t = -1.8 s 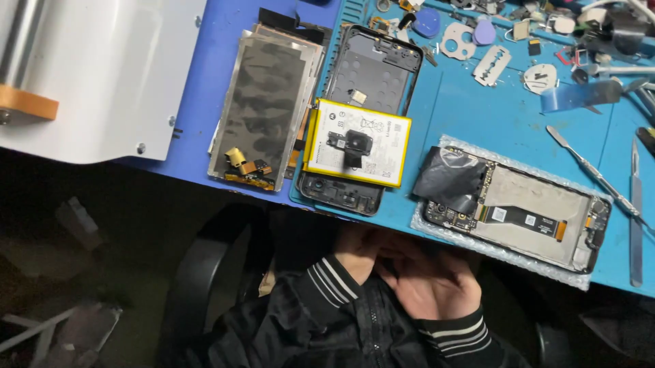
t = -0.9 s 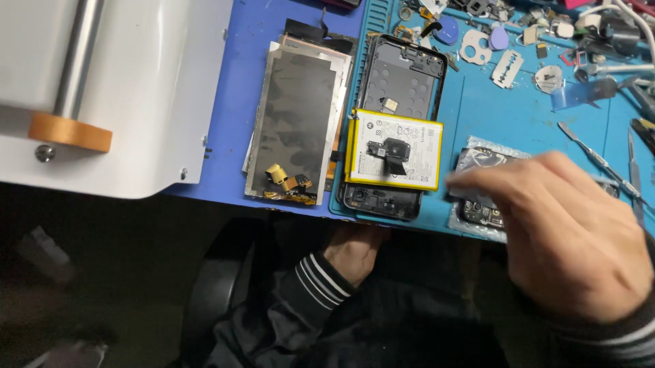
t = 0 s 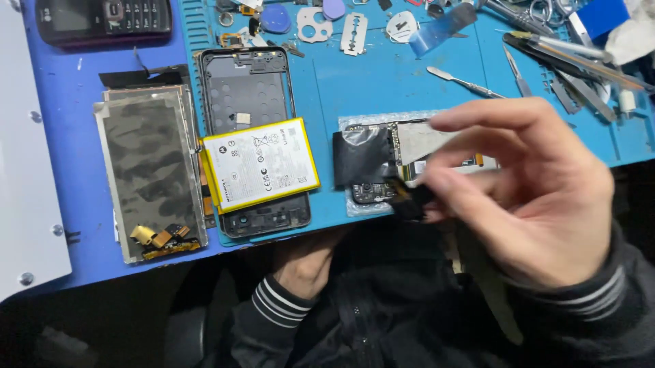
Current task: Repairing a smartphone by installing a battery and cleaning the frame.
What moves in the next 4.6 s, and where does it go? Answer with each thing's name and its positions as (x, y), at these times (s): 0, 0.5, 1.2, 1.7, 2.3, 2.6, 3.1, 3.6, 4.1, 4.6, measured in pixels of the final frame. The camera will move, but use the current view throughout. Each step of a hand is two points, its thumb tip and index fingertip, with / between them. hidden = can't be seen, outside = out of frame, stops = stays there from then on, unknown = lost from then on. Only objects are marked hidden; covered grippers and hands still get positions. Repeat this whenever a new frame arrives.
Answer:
small black speaker module with tape flap: (407, 197) (485, 188) (493, 213) (511, 247) (516, 227) (511, 230) (518, 180) (489, 177) (483, 173) (481, 173)
left hand: (328, 255)/(334, 239) (460, 277)/(472, 267) (549, 207)/(541, 190) (534, 241)/(528, 238) (515, 233)/(527, 218) (515, 230)/(520, 216) (488, 188)/(484, 147) (457, 191)/(451, 106) (456, 186)/(444, 99) (456, 187)/(444, 100)
right hand: (422, 184)/(435, 125) (532, 167)/(547, 130) (542, 209)/(543, 168) (527, 248)/(530, 191) (536, 227)/(530, 184) (541, 239)/(523, 189) (545, 179)/(517, 130) (512, 168)/(500, 124) (506, 169)/(491, 148) (501, 176)/(486, 150)

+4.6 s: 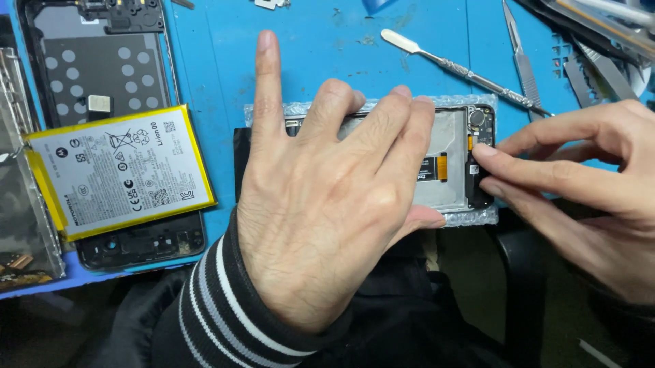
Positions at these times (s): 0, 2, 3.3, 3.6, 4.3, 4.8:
yellow-edged phone battery: (122, 172) (122, 172) (119, 105) (339, 61) (409, 146) (414, 200)
small black speaker module with tape flap: (478, 180) (471, 220) stops
left hand: (431, 213)/(422, 94) (292, 328)/(303, 327) (308, 285)/(329, 253) (295, 277)/(307, 259) (338, 366)/(281, 317) (343, 296)/(345, 316)
right hand: (499, 193)/(483, 159) (494, 176)/(495, 97) (128, 237)/outside unknown

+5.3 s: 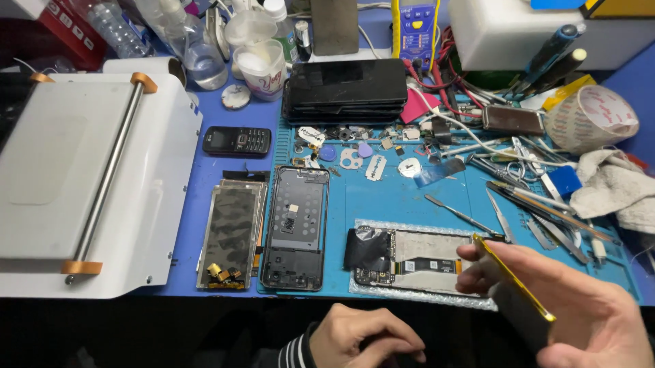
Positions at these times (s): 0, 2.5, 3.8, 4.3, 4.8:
left hand: (407, 349)/(413, 352) outside outside outside outside

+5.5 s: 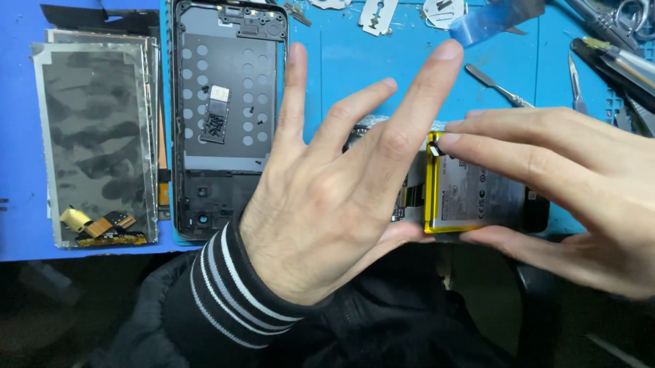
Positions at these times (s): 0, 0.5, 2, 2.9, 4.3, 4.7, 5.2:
yellow-edged phone battery: (477, 184) (466, 180) (458, 180) (461, 183) (443, 185) stops
left hand: (427, 247)/(437, 84) (430, 249)/(427, 78) (420, 241)/(430, 80) (418, 236)/(407, 94) (396, 242)/(409, 247) (404, 239)/(418, 237) (408, 233)/(420, 237)
right hand: (478, 236)/(455, 136) (474, 249)/(461, 130) (478, 251)/(459, 151) (477, 286)/(442, 226) (471, 211)/(439, 173) (446, 212)/(419, 187) (446, 200)/(416, 178)

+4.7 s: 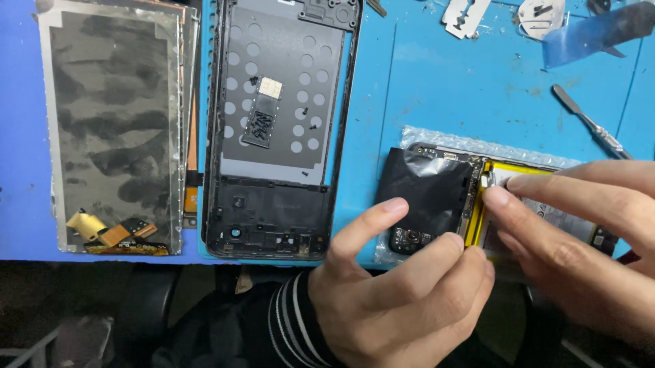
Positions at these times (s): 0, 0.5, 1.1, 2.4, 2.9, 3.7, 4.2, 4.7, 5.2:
left hand: (476, 267)/(492, 267) (477, 260)/(494, 268) (481, 259)/(494, 270) (482, 266)/(499, 271) (475, 249)/(498, 252) (545, 246)/(545, 224) (613, 250)/(642, 115) (594, 274)/(572, 133) (563, 261)/(520, 138)
right hand: (508, 234)/(487, 204) (509, 219)/(485, 193) (530, 237)/(501, 196) (514, 202)/(490, 188) (499, 236)/(506, 186) (564, 216)/(585, 112) (570, 185)/(601, 84) (552, 214)/(609, 106) (530, 214)/(551, 123)

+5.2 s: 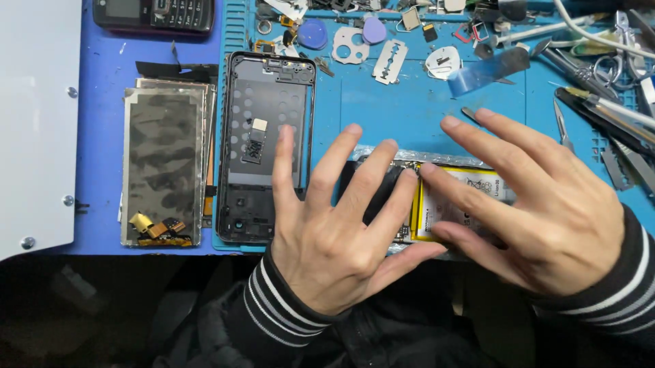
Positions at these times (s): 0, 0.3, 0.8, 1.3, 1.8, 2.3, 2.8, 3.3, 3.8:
left hand: (445, 241)/(409, 173) (451, 248)/(412, 163) (444, 238)/(427, 169) (480, 282)/(465, 188) (481, 290)/(466, 181) (480, 296)/(487, 225) (473, 293)/(487, 224) stops
right hand: (446, 223)/(433, 164) (446, 226)/(426, 162) (505, 275)/(484, 218) (505, 262)/(491, 217) (539, 251)/(531, 199) (590, 251)/(586, 221) (488, 277)/(491, 228) (531, 269)/(533, 237) (500, 276)/(499, 236)

